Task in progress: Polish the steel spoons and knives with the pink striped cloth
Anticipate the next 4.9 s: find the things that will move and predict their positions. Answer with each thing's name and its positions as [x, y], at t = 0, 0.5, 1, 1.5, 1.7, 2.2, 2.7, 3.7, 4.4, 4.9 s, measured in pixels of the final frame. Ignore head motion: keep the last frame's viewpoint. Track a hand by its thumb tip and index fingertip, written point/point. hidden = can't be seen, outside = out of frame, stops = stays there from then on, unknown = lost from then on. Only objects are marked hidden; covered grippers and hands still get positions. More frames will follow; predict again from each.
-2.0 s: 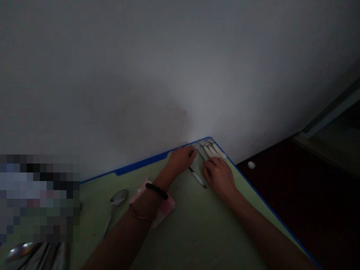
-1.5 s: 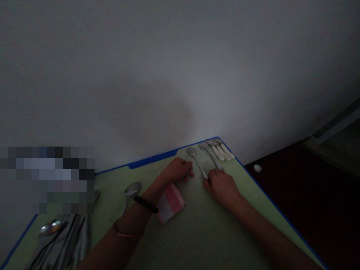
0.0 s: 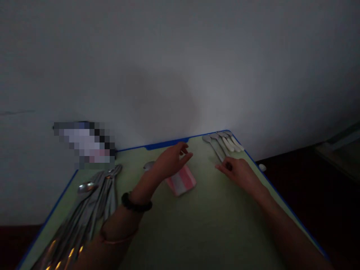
pink and white striped cloth: [182, 181] [170, 170] [181, 167] [182, 130] [196, 132] [143, 200] [142, 206] [165, 149] [158, 151] [150, 181]
long steel spoon: [147, 168] [124, 203] [109, 213] [71, 182] [34, 183] [19, 240] hidden [37, 200] [67, 194] [81, 202]
left hand: [192, 155]/[188, 150] [143, 198]/[139, 194] [125, 213]/[129, 209] [110, 178]/[120, 179] [97, 180]/[115, 192] [100, 210]/[105, 221] [69, 227]/[92, 228] [112, 186]/[118, 203] [110, 187]/[117, 198] [116, 194]/[123, 203]
right hand: [217, 167]/[224, 172] [171, 187]/[173, 169] [184, 171]/[184, 158] [194, 124]/[200, 120] [186, 137]/[195, 126] [133, 188]/[135, 172] [134, 194]/[132, 191] [175, 145]/[164, 139] [163, 151]/[159, 137] [150, 190]/[139, 164]

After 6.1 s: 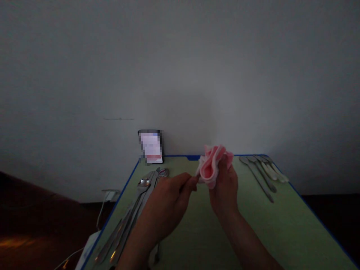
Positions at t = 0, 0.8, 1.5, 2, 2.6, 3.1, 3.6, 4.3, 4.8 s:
pink and white striped cloth: [214, 164] [208, 198] [206, 198] [207, 176] [233, 156] [219, 161] [207, 203] [226, 202] [226, 199]
long steel spoon: [197, 178] [185, 203] [183, 192] [184, 182] [218, 194] [221, 156] [194, 174] [194, 181] [192, 175]
left hand: [197, 180]/[198, 193] [181, 207]/[176, 224] [177, 197]/[172, 212] [179, 190]/[171, 207] [210, 218]/[205, 236] [206, 191]/[205, 201] [188, 180]/[183, 188] [173, 171]/[166, 192] [171, 163]/[172, 176]
right hand: [228, 156]/[213, 158] [202, 179]/[196, 188] [199, 191]/[190, 189] [214, 152]/[206, 159] [245, 142]/[234, 145] [228, 147]/[219, 155] [199, 184]/[199, 191] [218, 186]/[219, 192] [216, 184]/[213, 184]

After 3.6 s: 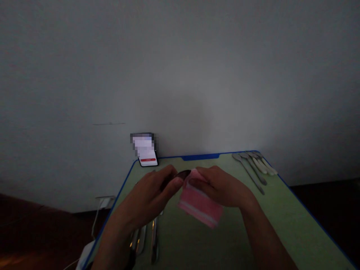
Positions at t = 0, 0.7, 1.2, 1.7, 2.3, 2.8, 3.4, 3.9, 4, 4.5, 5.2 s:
pink and white striped cloth: [200, 200] [218, 198] [218, 195] [198, 194] [208, 198] [221, 203] [208, 195] [205, 154] [200, 158] [210, 159] [201, 159]
long steel spoon: [186, 174] [187, 180] [184, 175] [182, 176] [183, 175] [183, 177] [170, 162] [174, 173] [172, 177] [173, 172] [187, 173]
left hand: [181, 179]/[177, 188] [165, 172]/[160, 193] [164, 165]/[166, 177] [179, 171]/[178, 180] [168, 164]/[168, 174] [160, 170]/[162, 179] [163, 157]/[169, 159] [178, 169]/[178, 187] [178, 169]/[177, 187] [177, 171]/[177, 185] [183, 180]/[184, 188]
right hand: [192, 183]/[192, 189] [210, 184]/[211, 189] [208, 181]/[206, 182] [191, 180]/[193, 182] [198, 181]/[203, 186] [210, 185]/[212, 192] [203, 175]/[203, 183] [219, 144]/[205, 140] [212, 148]/[201, 144] [220, 147]/[206, 144] [206, 153]/[205, 164]

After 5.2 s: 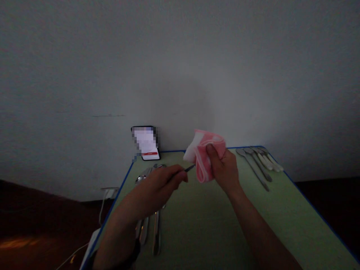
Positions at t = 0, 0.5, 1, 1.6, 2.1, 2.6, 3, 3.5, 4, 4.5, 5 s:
pink and white striped cloth: [205, 154] [213, 173] [213, 153] [212, 166] [225, 222] [211, 196] [198, 194] [200, 171] [212, 178] [221, 184] [215, 175]
long steel spoon: [190, 168] [193, 177] [229, 140] [193, 171] [196, 203] [191, 188] [181, 186] [185, 173] [198, 170] [215, 208] [208, 197]
left hand: [185, 176]/[186, 183] [189, 182]/[188, 190] [202, 173]/[205, 179] [188, 180]/[188, 185] [194, 202]/[190, 213] [189, 188]/[184, 199] [179, 185]/[175, 195] [178, 175]/[169, 186] [193, 172]/[185, 181] [217, 214]/[214, 221] [210, 202]/[210, 205]
right hand: [210, 147]/[209, 159] [206, 166]/[209, 172] [222, 148]/[215, 165] [213, 155]/[211, 163] [212, 218]/[214, 218] [201, 200]/[208, 192] [196, 194]/[199, 193] [196, 176]/[192, 169] unknown

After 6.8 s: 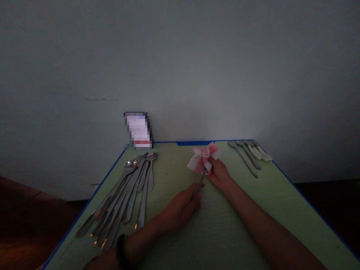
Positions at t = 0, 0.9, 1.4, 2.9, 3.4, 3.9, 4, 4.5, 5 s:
pink and white striped cloth: [204, 158] [206, 155] [199, 158] [197, 164] [198, 163] stops
long steel spoon: [201, 181] [197, 172] [198, 178] [197, 184] [198, 183] [206, 186] [205, 186] [203, 184] [206, 187]
left hand: [202, 194]/[206, 190] [194, 185]/[198, 182] [199, 194]/[204, 193] [201, 198]/[206, 202] [203, 200]/[207, 200] [207, 213]/[218, 203] [206, 212]/[215, 198] [205, 207]/[212, 196] [208, 205]/[215, 204]
right hand: [207, 154]/[206, 155] [217, 157]/[216, 152] [205, 157]/[204, 153] [200, 162]/[199, 157] [204, 156]/[201, 157] [206, 155]/[201, 157] [204, 157]/[200, 158] [207, 154]/[205, 154] [205, 155]/[202, 154]

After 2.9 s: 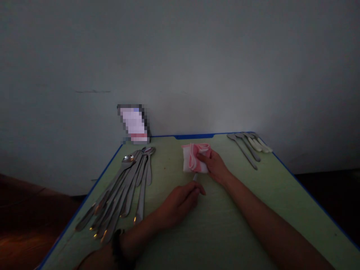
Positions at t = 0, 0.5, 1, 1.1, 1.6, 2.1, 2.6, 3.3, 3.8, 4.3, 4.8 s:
long steel spoon: [195, 177] [196, 177] [205, 179] [204, 180] [201, 177] [204, 180] [201, 182] [192, 177] [186, 178] [190, 183] [190, 182]
left hand: [200, 191]/[205, 195] [202, 193]/[206, 193] [206, 206]/[217, 195] [204, 205]/[214, 191] [204, 200]/[210, 189] [206, 199]/[214, 197] [205, 199]/[211, 197] [195, 188]/[199, 189] [192, 184]/[193, 186] [197, 193]/[199, 195] [197, 193]/[200, 196]
right hand: [198, 155]/[198, 150] [203, 149]/[199, 151] [204, 148]/[200, 150] [202, 150]/[199, 152] [206, 147]/[204, 147] [203, 149]/[200, 148] [198, 152]/[199, 153] [199, 153]/[196, 154] [197, 156]/[195, 152] [199, 156]/[195, 157] [199, 153]/[196, 157]

